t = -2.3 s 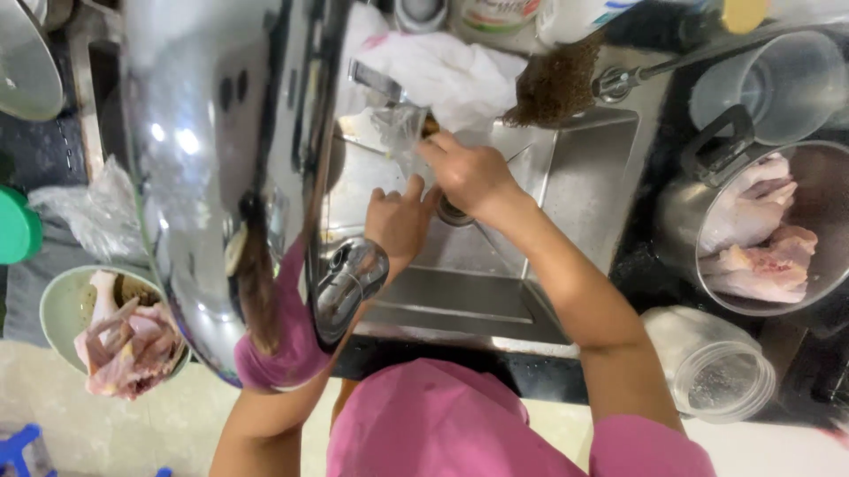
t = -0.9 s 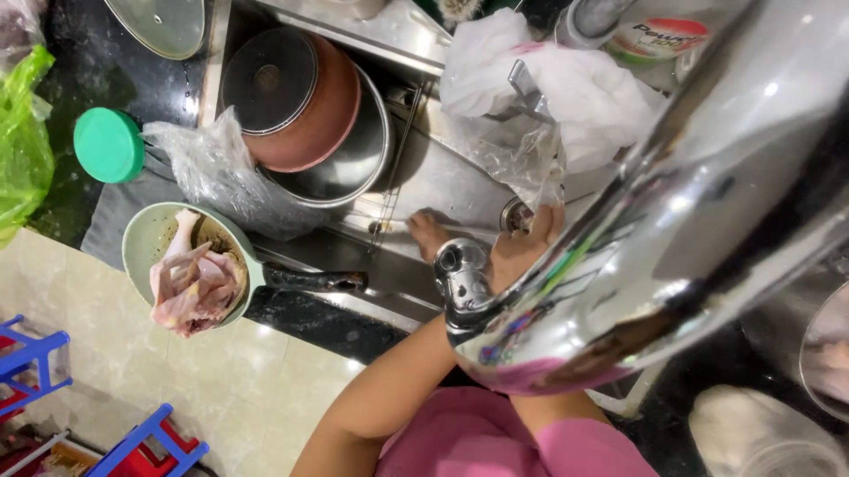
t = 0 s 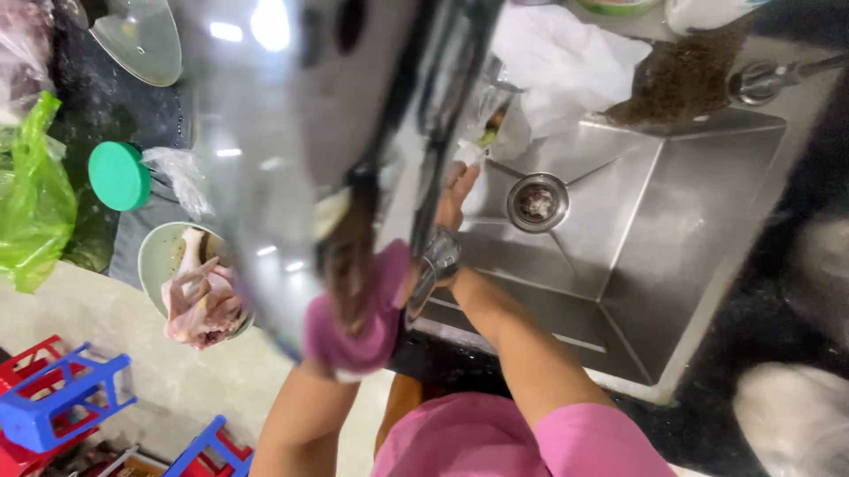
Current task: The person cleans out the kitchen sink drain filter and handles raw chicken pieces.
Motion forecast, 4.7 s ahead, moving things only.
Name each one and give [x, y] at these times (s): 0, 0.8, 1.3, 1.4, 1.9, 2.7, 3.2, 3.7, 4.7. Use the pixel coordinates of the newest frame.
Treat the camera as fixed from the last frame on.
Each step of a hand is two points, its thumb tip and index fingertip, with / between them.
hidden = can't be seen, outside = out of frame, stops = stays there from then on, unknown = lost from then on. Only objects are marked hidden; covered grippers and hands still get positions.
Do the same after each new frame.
left hand: [481, 215]/[488, 181] [466, 201]/[495, 166] [472, 194]/[502, 168] [476, 194]/[505, 169] [476, 189]/[490, 177] [494, 183]/[506, 164] [492, 189]/[505, 170] [450, 192]/[470, 165] [479, 193]/[503, 176]
right hand: [419, 198]/[435, 176] [538, 263]/[540, 262] [543, 226]/[543, 225] [530, 213]/[525, 208] [521, 223]/[517, 220] [523, 183]/[530, 165] [526, 157]/[526, 150] [520, 140]/[522, 133] [541, 216]/[530, 196]

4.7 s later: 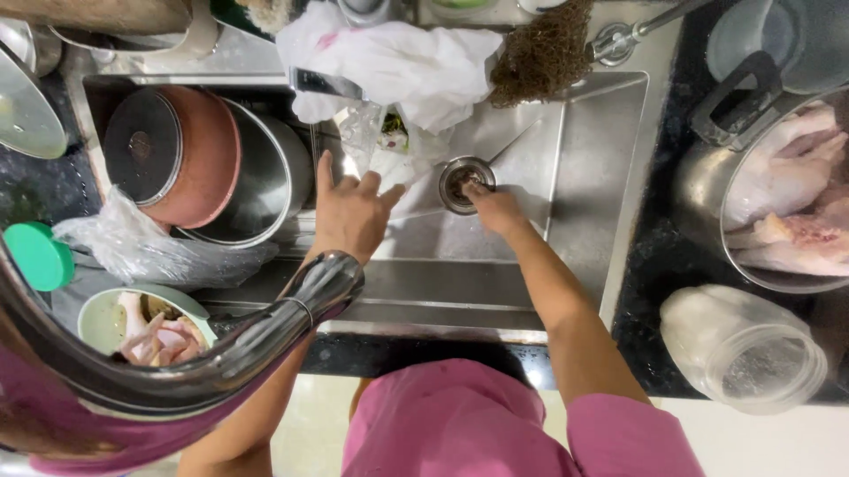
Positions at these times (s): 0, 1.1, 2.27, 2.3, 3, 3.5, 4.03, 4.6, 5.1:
right hand: [485, 200]/[470, 183] [471, 202]/[472, 197] [475, 199]/[470, 193] [474, 199]/[470, 194] [476, 184]/[477, 182] [485, 190]/[483, 190] [452, 195]/[459, 184] [453, 193]/[452, 192] [470, 194]/[471, 195]

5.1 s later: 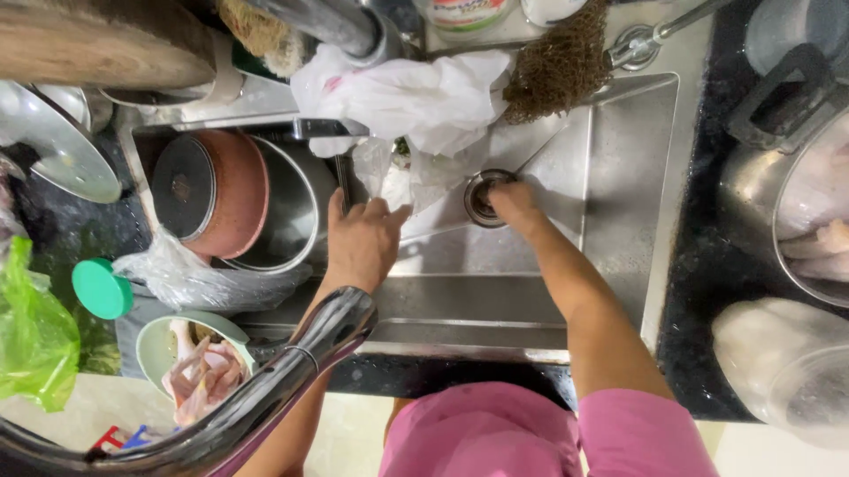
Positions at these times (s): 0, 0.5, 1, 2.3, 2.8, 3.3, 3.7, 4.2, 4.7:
round metal sink strainer: [490, 197] [487, 195] [490, 191] [428, 314] [404, 246] [414, 184] [405, 178] [414, 156] [419, 181]
clear plastic bag of food scraps: [402, 167] [399, 165] [402, 160] [407, 156] [422, 216] [396, 161] [384, 140] [392, 126] [379, 138]
left hand: [402, 223]/[406, 206] [402, 226]/[404, 203] [410, 236]/[402, 207] [408, 215]/[418, 186] [437, 236]/[422, 196] [422, 223]/[434, 205] [421, 197]/[421, 193] [424, 206]/[420, 208] [408, 211]/[408, 205]
right hand: [494, 200]/[496, 200] [499, 205]/[498, 203] [505, 207]/[501, 203] [498, 237]/[483, 228] [428, 154]/[433, 157] [416, 125]/[416, 132] [409, 131]/[409, 130] [424, 136]/[420, 136] [435, 126]/[436, 141]

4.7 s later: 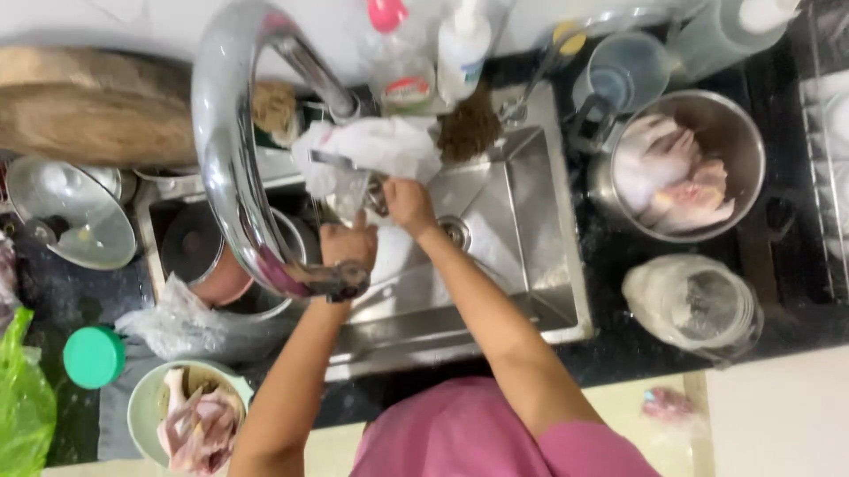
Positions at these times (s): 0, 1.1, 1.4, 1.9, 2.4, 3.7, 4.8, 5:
left hand: [371, 245]/[371, 242] [369, 212]/[364, 214] [369, 209]/[362, 190] [356, 212]/[358, 212] [375, 211]/[374, 204] [368, 203]/[363, 184] [361, 209]/[360, 203] [363, 207]/[359, 204]
right hand: [386, 187]/[388, 200] [401, 192]/[393, 195] [404, 191]/[396, 193] [411, 185]/[400, 194] [405, 194]/[397, 194] [398, 196]/[393, 200] stops

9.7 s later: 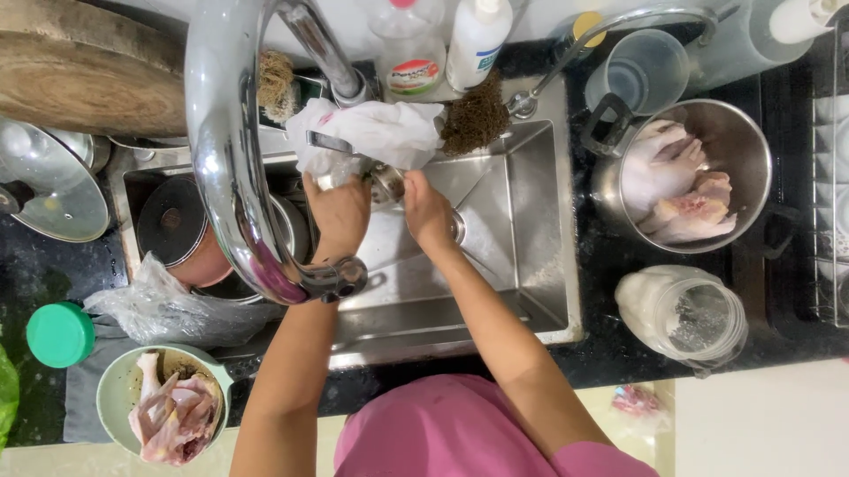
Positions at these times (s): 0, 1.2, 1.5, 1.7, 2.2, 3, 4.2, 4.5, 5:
round metal sink strainer: [386, 186] [393, 189] [391, 185] [393, 185] [391, 190] [390, 184] [397, 193] [393, 220] [367, 265]
clear plastic bag of food scraps: [345, 171] [356, 169] [350, 170] [351, 170] [358, 170] [348, 173] [360, 178] [369, 189] [369, 189]
left hand: [356, 182]/[353, 185] [377, 184]/[373, 189] [358, 186]/[358, 187] [362, 182]/[368, 162] [375, 181]/[369, 192] [371, 187]/[365, 171] [366, 188]/[368, 179] [358, 212]/[366, 200] [334, 247]/[361, 233]
right hand: [408, 180]/[407, 175] [406, 190]/[405, 186] [411, 186]/[410, 181] [414, 185]/[413, 179] [409, 193]/[406, 189] [412, 179]/[411, 176] [425, 186]/[414, 189] [414, 212]/[407, 212] [421, 227]/[414, 222]

